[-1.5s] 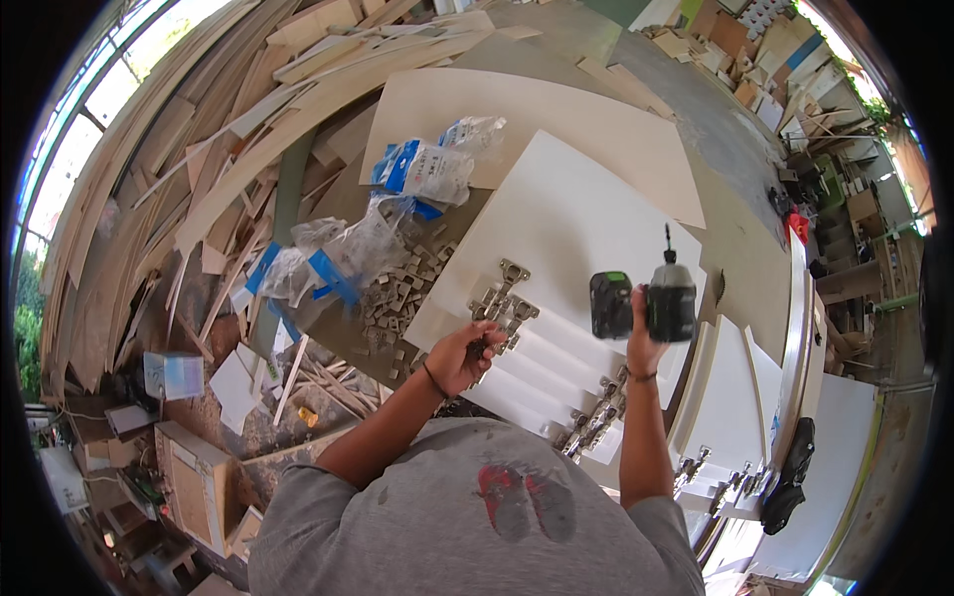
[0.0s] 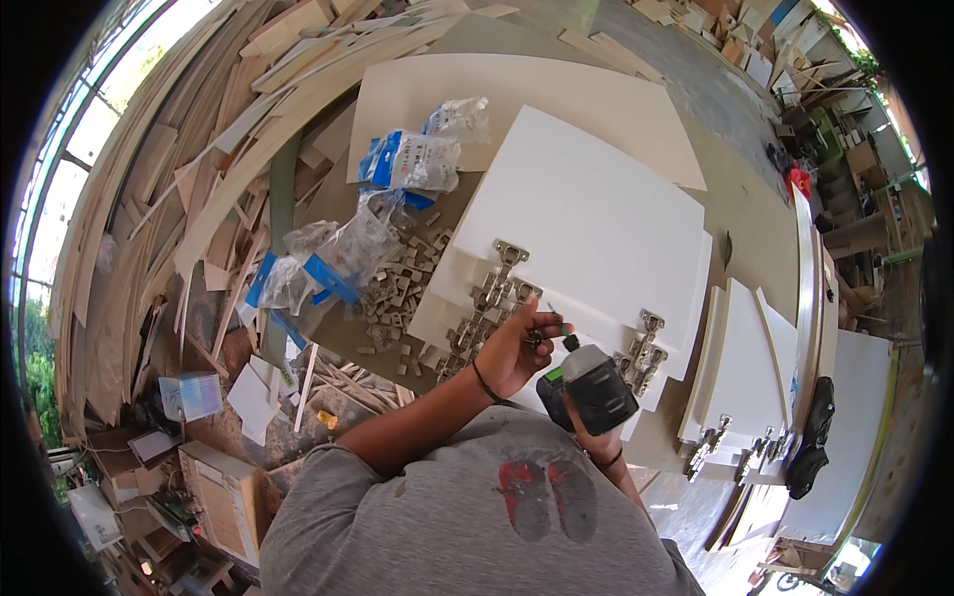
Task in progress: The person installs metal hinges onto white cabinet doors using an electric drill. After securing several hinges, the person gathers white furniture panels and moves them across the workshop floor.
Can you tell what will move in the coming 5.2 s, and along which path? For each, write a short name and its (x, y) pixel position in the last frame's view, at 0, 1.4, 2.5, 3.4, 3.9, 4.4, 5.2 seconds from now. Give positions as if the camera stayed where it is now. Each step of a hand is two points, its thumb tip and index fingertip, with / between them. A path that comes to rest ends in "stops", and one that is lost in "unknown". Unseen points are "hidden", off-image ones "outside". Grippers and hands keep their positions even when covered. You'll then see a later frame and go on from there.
black cordless drill: (590, 392) (605, 384) (602, 353) (603, 313) (580, 259) (565, 246) (558, 245)
left hand: (535, 301)/(554, 316) (512, 261)/(511, 253) (513, 274)/(508, 252) (513, 294)/(487, 284) (512, 285)/(495, 282) stops
right hand: (562, 399)/(567, 384) (579, 394)/(591, 378) (583, 365)/(595, 343) (591, 328)/(597, 307) (581, 279)/(584, 269) (573, 268)/(579, 260) (573, 266)/(578, 258)

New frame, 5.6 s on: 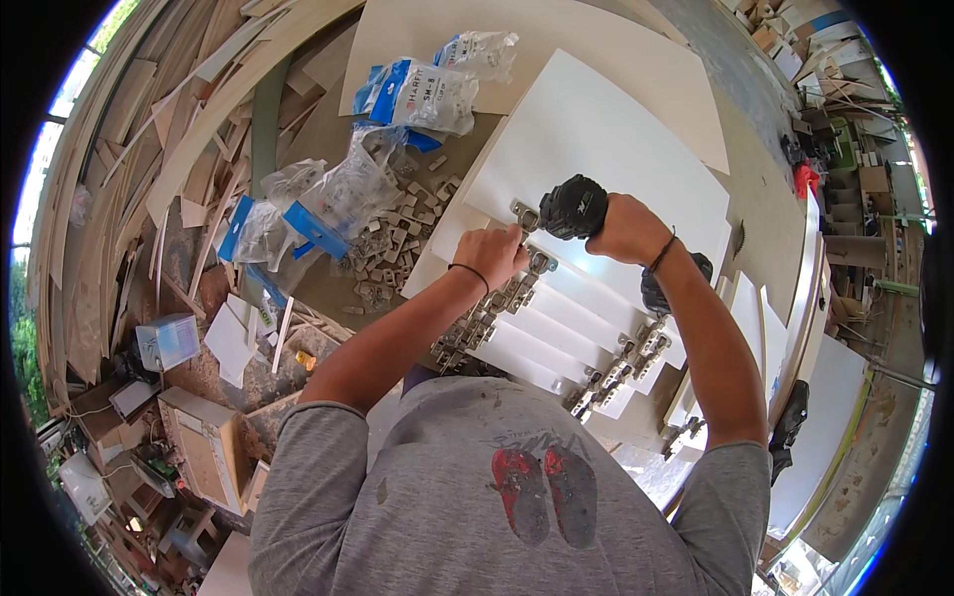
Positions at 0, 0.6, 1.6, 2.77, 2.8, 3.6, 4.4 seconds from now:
black cordless drill: (581, 216) (583, 214) (595, 259) (590, 278) (591, 278) (582, 235) (563, 195)
left hand: (522, 249)/(507, 244) (523, 248)/(507, 243) (501, 237)/(504, 242) (509, 236)/(538, 239) (510, 235)/(539, 238) (528, 217)/(536, 216) (469, 269)/(479, 265)
right hand: (598, 243)/(601, 231) (597, 242)/(601, 232) (590, 294)/(593, 265) (581, 310)/(585, 279) (581, 310)/(585, 280) (578, 261)/(584, 248) (573, 225)/(581, 213)

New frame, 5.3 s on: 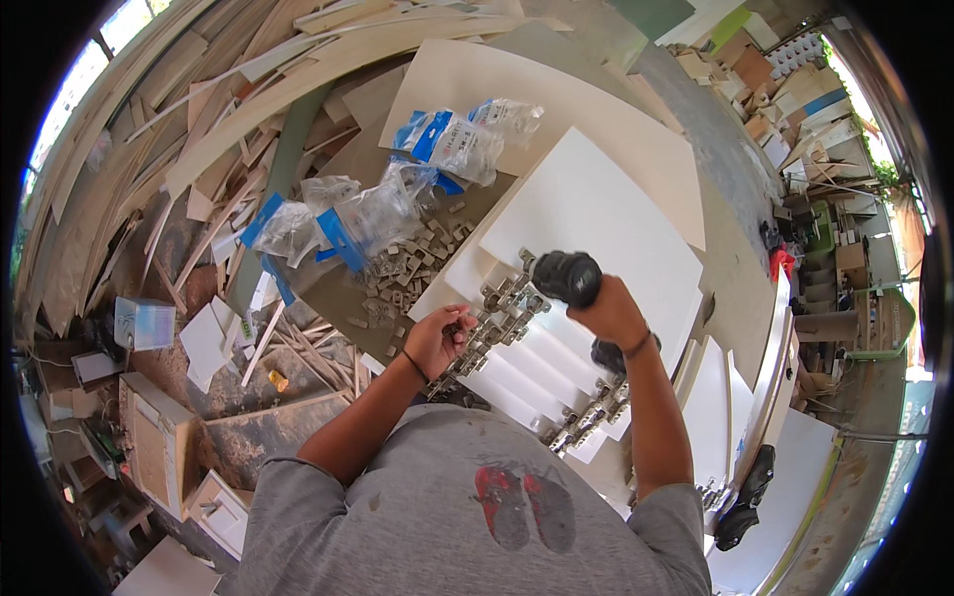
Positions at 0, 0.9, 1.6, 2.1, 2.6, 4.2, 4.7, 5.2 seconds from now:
black cordless drill: (571, 283) (628, 429) (655, 445) (658, 434) (637, 451) (666, 357) stops
handful of small dark screws: (450, 331) (566, 388) (613, 403) (613, 394) (595, 418) hidden hidden hidden
left hand: (455, 312)/(465, 311) (583, 369)/(587, 372) (627, 386)/(627, 392) (627, 377)/(627, 385) (608, 399)/(607, 408) (624, 347)/(620, 345) stops
right hand: (572, 310)/(577, 295) (613, 445)/(626, 418) (640, 456)/(654, 434) (646, 445)/(657, 424) (628, 463)/(635, 446) (668, 381)/(673, 376) stops

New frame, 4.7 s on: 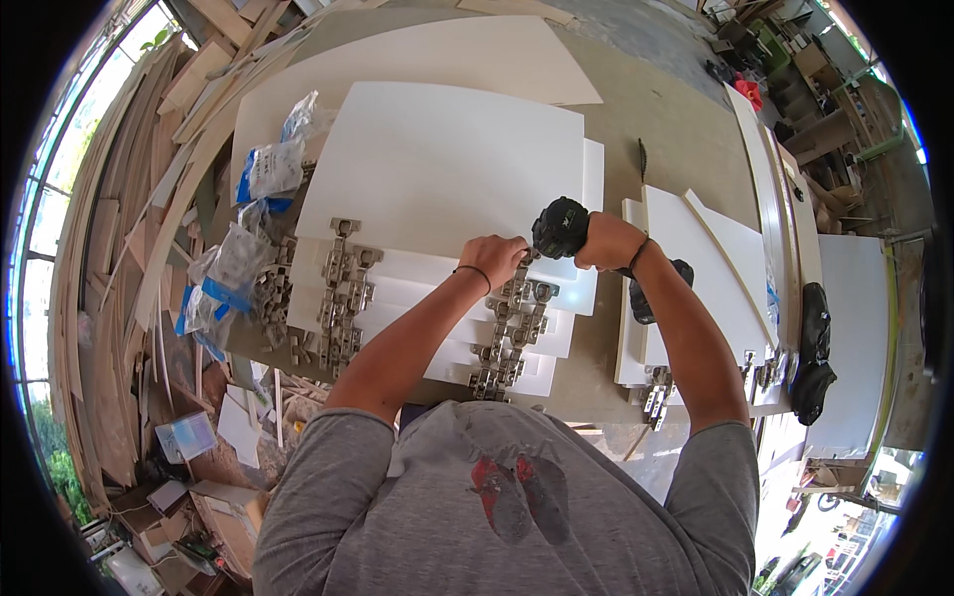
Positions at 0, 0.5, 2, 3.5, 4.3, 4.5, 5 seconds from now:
black cordless drill: (566, 231) (564, 235) (567, 265) (557, 244) (542, 231) stops
left hand: (520, 250)/(519, 250) (521, 253)/(518, 252) (499, 244)/(506, 248) (504, 257)/(510, 264) (493, 255)/(502, 276) unknown
right hand: (586, 262)/(595, 259) (585, 260)/(593, 257) (570, 296)/(565, 274) (562, 274)/(566, 259) (559, 257)/(567, 243) stops

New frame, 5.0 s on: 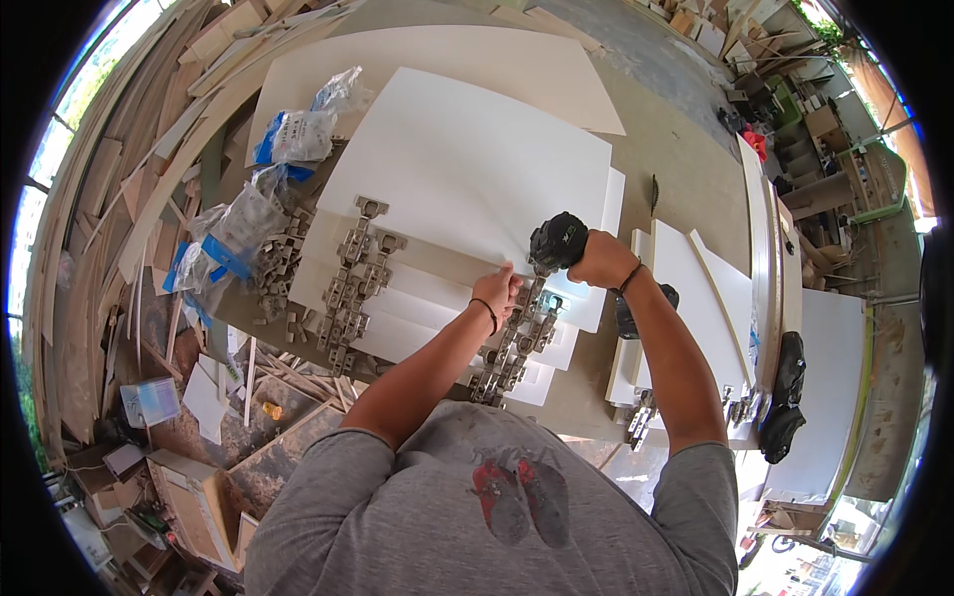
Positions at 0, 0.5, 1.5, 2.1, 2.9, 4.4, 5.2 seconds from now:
black cordless drill: (563, 246) (567, 249) (581, 166) (535, 172) (523, 161) hidden hidden
left hand: (509, 261)/(516, 283) (506, 272)/(514, 288) (394, 350)/(407, 346) (387, 353)/(402, 353) (425, 322)/(421, 339) (501, 505)/(499, 498) outside
right hand: (577, 275)/(585, 265) (576, 277)/(583, 266) (555, 168)/(566, 152) (527, 199)/(536, 190) (538, 425)/(544, 420) outside (364, 582)/(358, 576)

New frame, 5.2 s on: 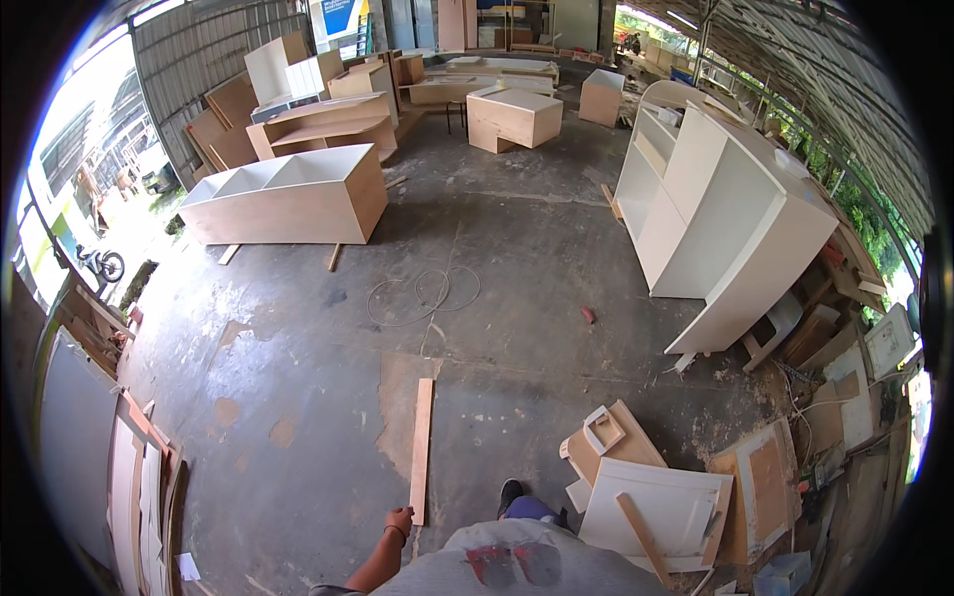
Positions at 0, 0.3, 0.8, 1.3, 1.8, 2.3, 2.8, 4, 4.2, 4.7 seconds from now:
left hand: (413, 508)/(418, 512) (419, 490)/(413, 498) (423, 308)/(424, 316) (442, 272)/(439, 281) (442, 204)/(441, 209) (442, 183)/(439, 187) (435, 158)/(435, 162) (425, 101)/(423, 106) (426, 100)/(424, 105) (436, 90)/(434, 95)
right hand: (592, 564)/(597, 563) (566, 418)/(567, 419) (577, 364)/(579, 364) (558, 230)/(559, 234) (532, 191)/(534, 196) (532, 170)/(533, 174) (504, 116)/(505, 119) (520, 97)/(523, 104) (522, 99)/(526, 106) (508, 92)/(511, 95)

